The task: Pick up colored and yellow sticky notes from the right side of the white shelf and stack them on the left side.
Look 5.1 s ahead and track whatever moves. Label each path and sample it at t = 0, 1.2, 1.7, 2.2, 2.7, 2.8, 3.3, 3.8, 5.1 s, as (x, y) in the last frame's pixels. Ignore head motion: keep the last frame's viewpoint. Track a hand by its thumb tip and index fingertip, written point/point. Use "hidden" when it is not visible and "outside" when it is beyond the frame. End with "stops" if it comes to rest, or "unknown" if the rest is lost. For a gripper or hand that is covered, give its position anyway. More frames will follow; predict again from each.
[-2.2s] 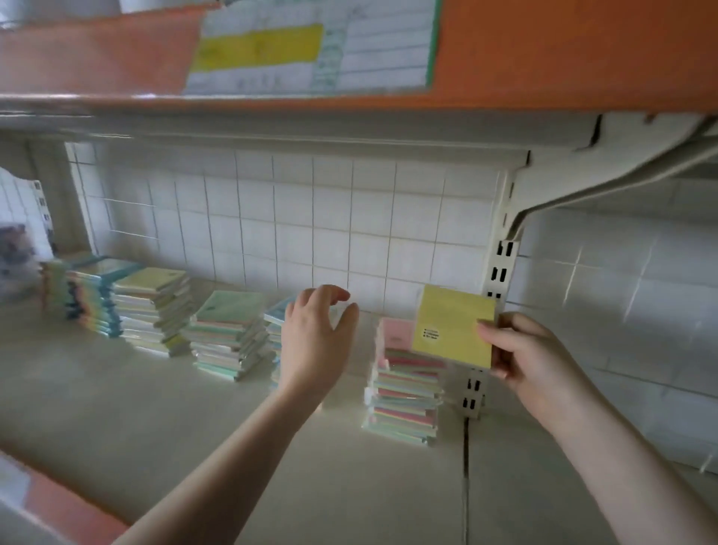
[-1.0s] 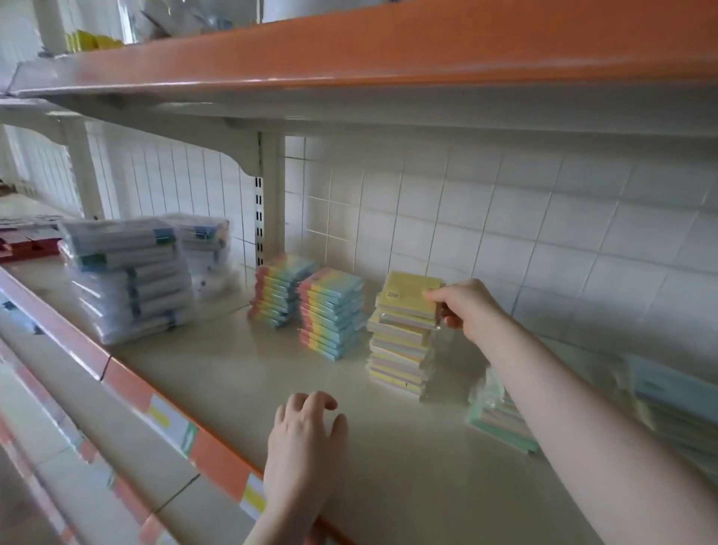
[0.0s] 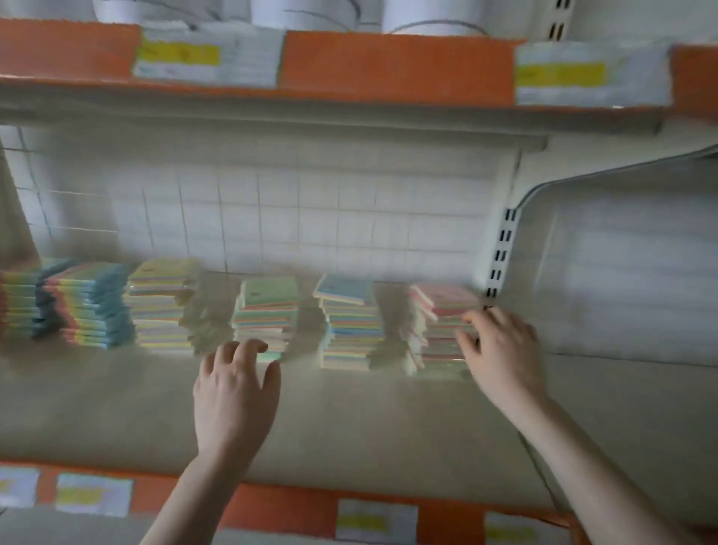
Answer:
left hand: (272, 368)/(264, 357) outside outside outside outside outside outside outside outside
right hand: (463, 336)/(470, 338) outside outside outside outside outside outside outside outside

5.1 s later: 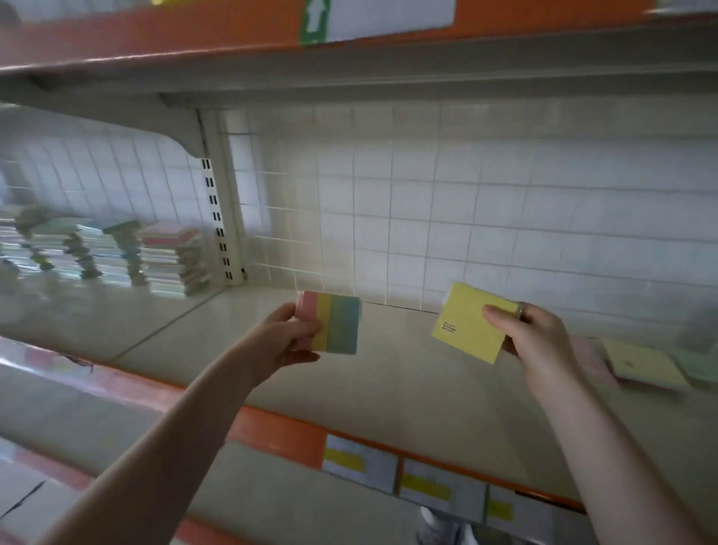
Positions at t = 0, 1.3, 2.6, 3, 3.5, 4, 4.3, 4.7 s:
yellow sticky note pad: (473, 323) (73, 196) (8, 204) stops
rainbow-striped sticky note pad: (329, 323) outside outside outside outside outside stops
left hand: (320, 326)/(322, 313) outside outside outside outside outside outside outside
right hand: (483, 310)/(484, 312) (93, 188)/(90, 187) (29, 199)/(37, 208) (22, 185)/(34, 188) (32, 187)/(44, 191) (36, 191)/(44, 195) (41, 194)/(50, 197) (29, 206)/(57, 212)

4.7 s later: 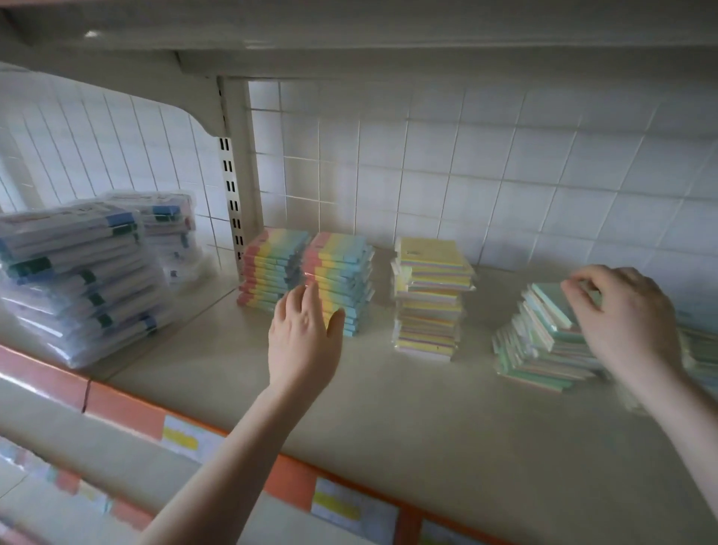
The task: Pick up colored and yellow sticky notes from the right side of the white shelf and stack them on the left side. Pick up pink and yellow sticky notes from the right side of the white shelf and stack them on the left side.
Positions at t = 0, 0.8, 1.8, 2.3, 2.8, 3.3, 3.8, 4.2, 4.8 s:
left hand: (336, 306)/(311, 277) outside outside outside outside outside outside outside outside
right hand: (568, 277)/(573, 283) outside outside unknown

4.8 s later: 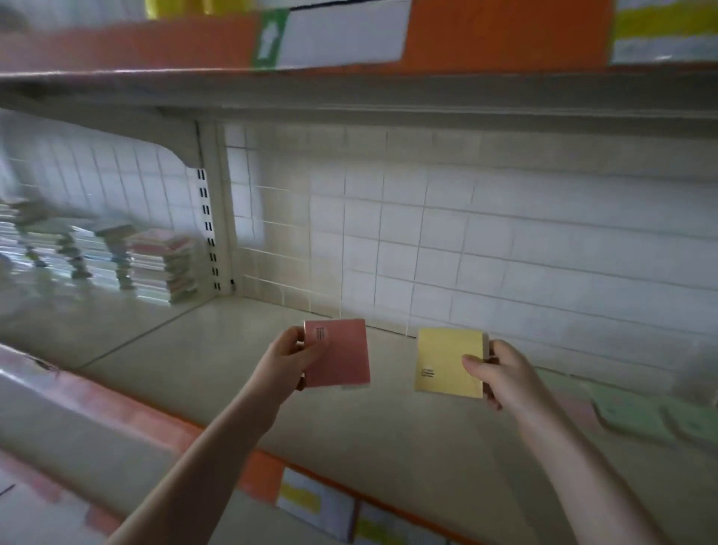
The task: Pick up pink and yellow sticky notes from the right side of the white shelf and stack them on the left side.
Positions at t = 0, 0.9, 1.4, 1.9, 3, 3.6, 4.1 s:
pink sticky note pad: (335, 353) (68, 284) (144, 223) (160, 229) stops
yellow sticky note pad: (451, 362) (153, 267) (180, 249) (192, 252) (119, 215) outside outside
left hand: (326, 337)/(326, 340) (63, 277)/(65, 281) (146, 219)/(139, 222) (157, 223)/(151, 234) (41, 227)/(39, 227) outside outside
right hand: (462, 360)/(470, 365) (183, 270)/(182, 269) (205, 253)/(205, 254) (218, 257)/(217, 259) (159, 225)/(157, 224) (45, 200)/(42, 201) (9, 183)/(1, 182)

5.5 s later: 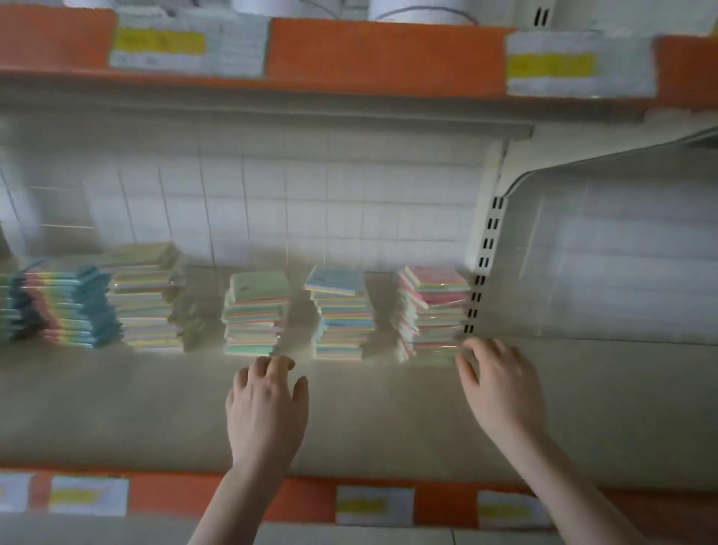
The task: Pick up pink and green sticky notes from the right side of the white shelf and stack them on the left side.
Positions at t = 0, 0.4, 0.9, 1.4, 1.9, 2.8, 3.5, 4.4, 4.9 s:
pink sticky note pad: hidden outside outside outside outside outside outside outside (548, 434)
green sticky note pad: hidden outside outside outside outside outside outside outside (646, 346)
left hand: (300, 393)/(291, 377) (533, 396)/(506, 378) (652, 377)/(609, 359) outside outside outside outside outside (518, 413)/(532, 414)
right hand: (463, 366)/(468, 359) (709, 445)/outside outside outside outside outside outside outside (610, 322)/(612, 320)

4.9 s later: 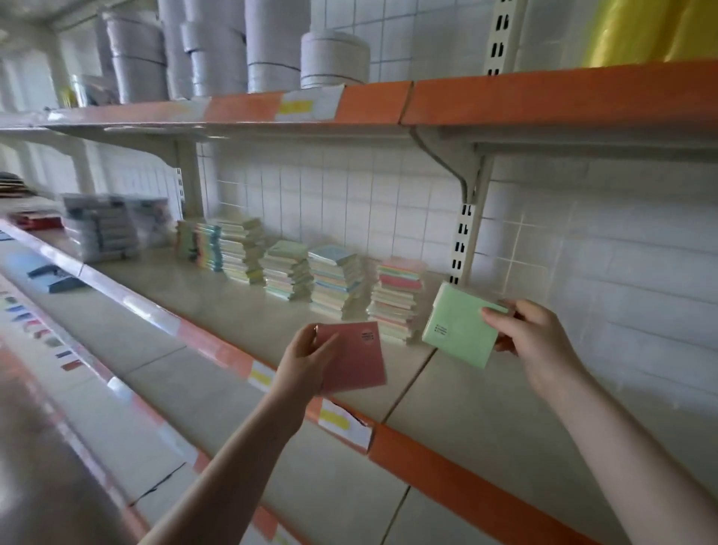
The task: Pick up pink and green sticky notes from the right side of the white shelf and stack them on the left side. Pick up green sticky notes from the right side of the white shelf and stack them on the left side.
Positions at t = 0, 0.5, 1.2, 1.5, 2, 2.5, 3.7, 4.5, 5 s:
pink sticky note pad: (350, 356) (251, 295) (210, 269) (216, 276) (264, 246) (392, 243) (401, 259) (401, 259) hidden
green sticky note pad: (464, 325) (332, 227) (280, 237) (276, 239) (278, 238) (281, 236) (281, 236) hidden hidden
left hand: (337, 336)/(340, 336) (243, 279)/(245, 278) (204, 255)/(206, 255) (212, 262)/(215, 262) (257, 231)/(258, 231) (380, 227)/(383, 227) (383, 284)/(376, 275) (601, 445)/(560, 388) outside
right hand: (479, 313)/(481, 312) (352, 222)/(355, 222) (298, 233)/(307, 234) (295, 236)/(303, 240) (370, 239)/(376, 236) (475, 297)/(483, 295) (505, 358)/(517, 354) outside outside

